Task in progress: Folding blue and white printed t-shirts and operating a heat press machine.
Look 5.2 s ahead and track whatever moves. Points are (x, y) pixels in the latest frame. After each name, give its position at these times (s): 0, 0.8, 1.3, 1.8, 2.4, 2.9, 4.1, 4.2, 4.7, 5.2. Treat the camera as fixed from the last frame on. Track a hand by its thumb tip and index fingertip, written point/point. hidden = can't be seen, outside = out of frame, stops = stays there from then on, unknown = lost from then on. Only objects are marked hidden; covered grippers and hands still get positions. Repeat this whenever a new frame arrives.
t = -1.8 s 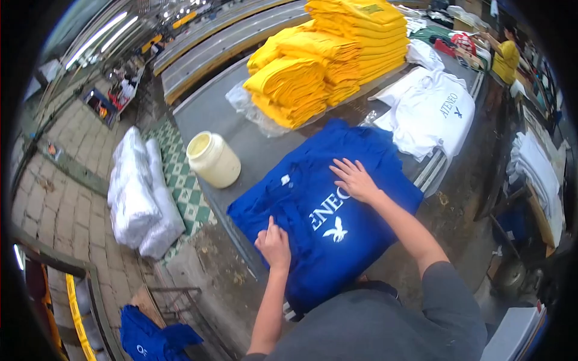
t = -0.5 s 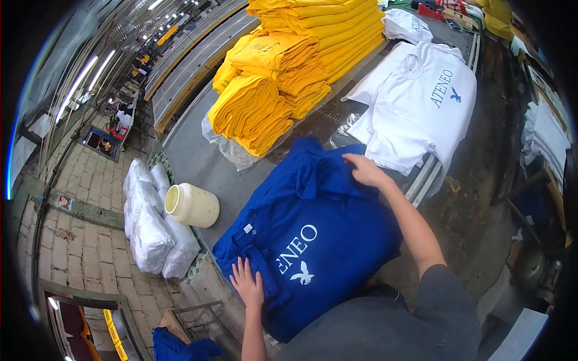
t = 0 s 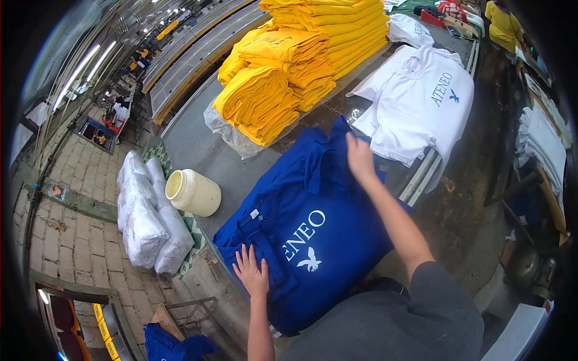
stack of blue Ateneo t-shirts: (305, 227) (307, 227) (309, 224) (309, 224) (314, 221) (311, 222) (317, 220) (322, 214) (319, 217) (319, 218)
right hand: (349, 132)/(348, 146) (364, 143)/(362, 140) (313, 205)/(308, 194) (336, 177)/(323, 169) (374, 167)/(376, 179) (347, 157)/(356, 149) (342, 137)/(337, 135) (335, 129)/(328, 128) (339, 162)/(332, 155) (319, 137)/(325, 140)

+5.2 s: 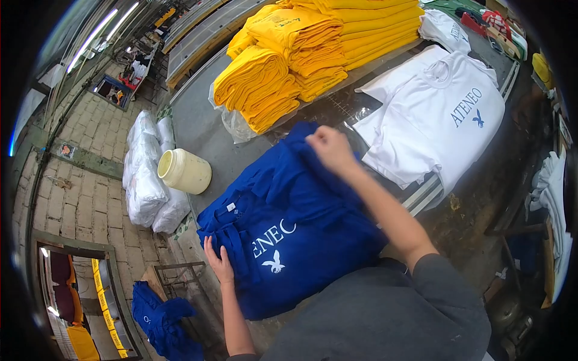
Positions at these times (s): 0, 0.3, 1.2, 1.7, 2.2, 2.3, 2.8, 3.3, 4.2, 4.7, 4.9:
stack of blue Ateneo t-shirts: (289, 226) (289, 226) (295, 222) (282, 221) (275, 225) (275, 225) (266, 244) (276, 250) (251, 331) (250, 248) (256, 234)
left hand: (223, 247)/(210, 237) (226, 244)/(217, 235) (261, 174)/(289, 174) (280, 168)/(275, 170) (310, 180)/(305, 159) (307, 179)/(299, 160) (303, 226)/(291, 208) (272, 306)/(255, 302) (217, 320)/(224, 312) (219, 260)/(214, 262) (218, 249)/(220, 256)
right hand: (307, 140)/(315, 143) (281, 197)/(279, 181) (286, 191)/(283, 177) (304, 183)/(298, 161) (318, 239)/(304, 220) (317, 242)/(305, 223) (367, 217)/(362, 215) (382, 244)/(379, 231) (394, 219)/(381, 212) (311, 178)/(329, 163) (309, 180)/(333, 174)

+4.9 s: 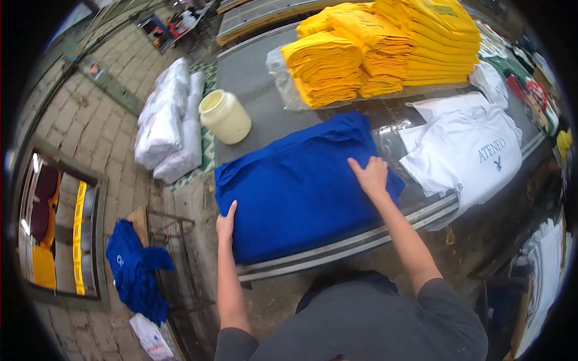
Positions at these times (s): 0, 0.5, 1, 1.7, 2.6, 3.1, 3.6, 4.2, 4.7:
stack of blue Ateneo t-shirts: (298, 190) (311, 182) (303, 187) (305, 184) (385, 236) stops
white Ateneo t-shirt: hidden outside outside outside outside outside outside outside (523, 303)
left hand: (234, 204)/(229, 214) (227, 204)/(231, 207) (218, 182)/(228, 184) (229, 192)/(242, 194) (316, 191)/(306, 176) (446, 277)/(451, 267) (461, 359)/(465, 355) (452, 332)/(449, 320) (489, 253)/(486, 254)
right hand: (350, 161)/(370, 164) (362, 187)/(390, 186) (359, 182)/(363, 173) (369, 163)/(374, 166) (423, 350)/(427, 349) outside outside unknown

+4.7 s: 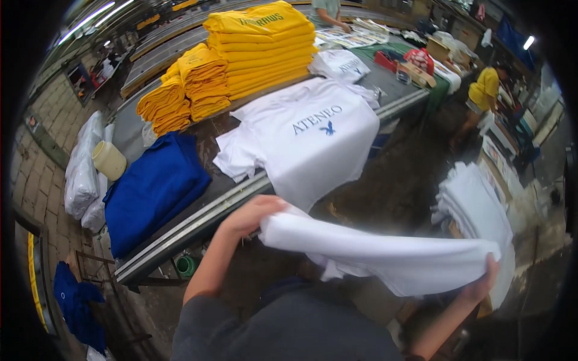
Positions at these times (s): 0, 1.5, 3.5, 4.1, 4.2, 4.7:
white Ateneo t-shirt: (379, 253) (317, 146) (307, 137) (314, 123) stops
left hand: (282, 205)/(289, 210) (295, 210)/(293, 217) (248, 147)/(235, 154) (264, 103)/(265, 105) (266, 107)/(266, 108) (249, 134)/(247, 131)
right hand: (492, 258)/(490, 245) (383, 128)/(384, 132) (317, 93)/(325, 92) (295, 102)/(293, 106) (293, 108)/(291, 115) (290, 115)/(289, 105)

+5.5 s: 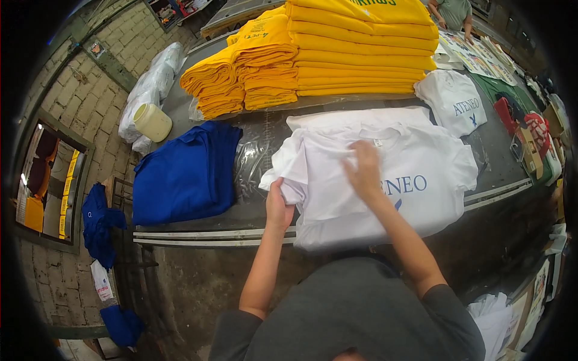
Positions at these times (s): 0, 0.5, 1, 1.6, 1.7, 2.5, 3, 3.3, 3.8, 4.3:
stack of white Ateneo t-shirts: (375, 179) (374, 179) (382, 174) (401, 170) (417, 169) (414, 171) (428, 169) (429, 169) (423, 171) (417, 173)
white Ateneo t-shirt: (381, 183) (381, 184) (387, 182) (399, 182) (417, 181) (413, 182) (426, 179) (428, 179) (421, 183) (415, 185)
left hand: (277, 178)/(286, 171) (274, 179)/(285, 170) (357, 190)/(354, 167) (375, 148)/(373, 142) (397, 142)/(402, 145) (397, 135)/(397, 142) (414, 107)/(410, 104) (445, 143)/(445, 139) (441, 146)/(438, 129) (408, 128)/(406, 122)
right hand: (345, 162)/(351, 146) (367, 165)/(366, 160) (390, 161)/(393, 147) (461, 167)/(465, 166) (436, 167)/(438, 159) (440, 190)/(440, 183) (458, 150)/(455, 154) (446, 162)/(448, 159) (455, 161)/(457, 159) (461, 177)/(465, 174)

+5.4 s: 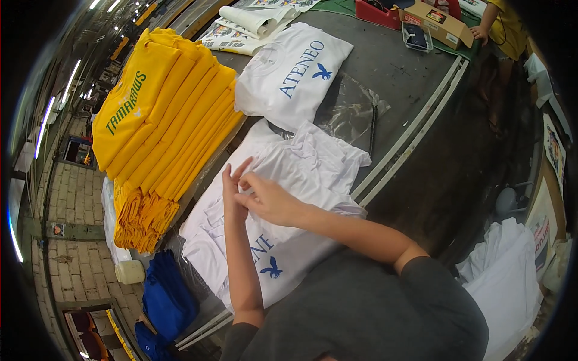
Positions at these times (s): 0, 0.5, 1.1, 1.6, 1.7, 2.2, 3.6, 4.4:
stack of white Ateneo t-shirts: (271, 217) (271, 216) (272, 217) (271, 216) (272, 217) (270, 219) (250, 241) (274, 219)
white Ateneo t-shirt: (275, 233) (276, 231) (279, 234) (277, 231) (278, 230) (276, 234) (259, 247) (282, 223)
left hand: (236, 172)/(249, 164) (280, 175)/(280, 162) (278, 169)/(282, 160) (274, 169)/(276, 157) (247, 171)/(249, 159) (286, 174)/(278, 156) (281, 188)/(265, 171) (287, 298)/(282, 288)
right hand: (251, 185)/(253, 173) (329, 166)/(337, 160) (289, 216)/(286, 206) (311, 156)/(315, 147) (284, 186)/(280, 175) (349, 158)/(356, 147) (289, 190)/(276, 174) (367, 231)/(361, 213)

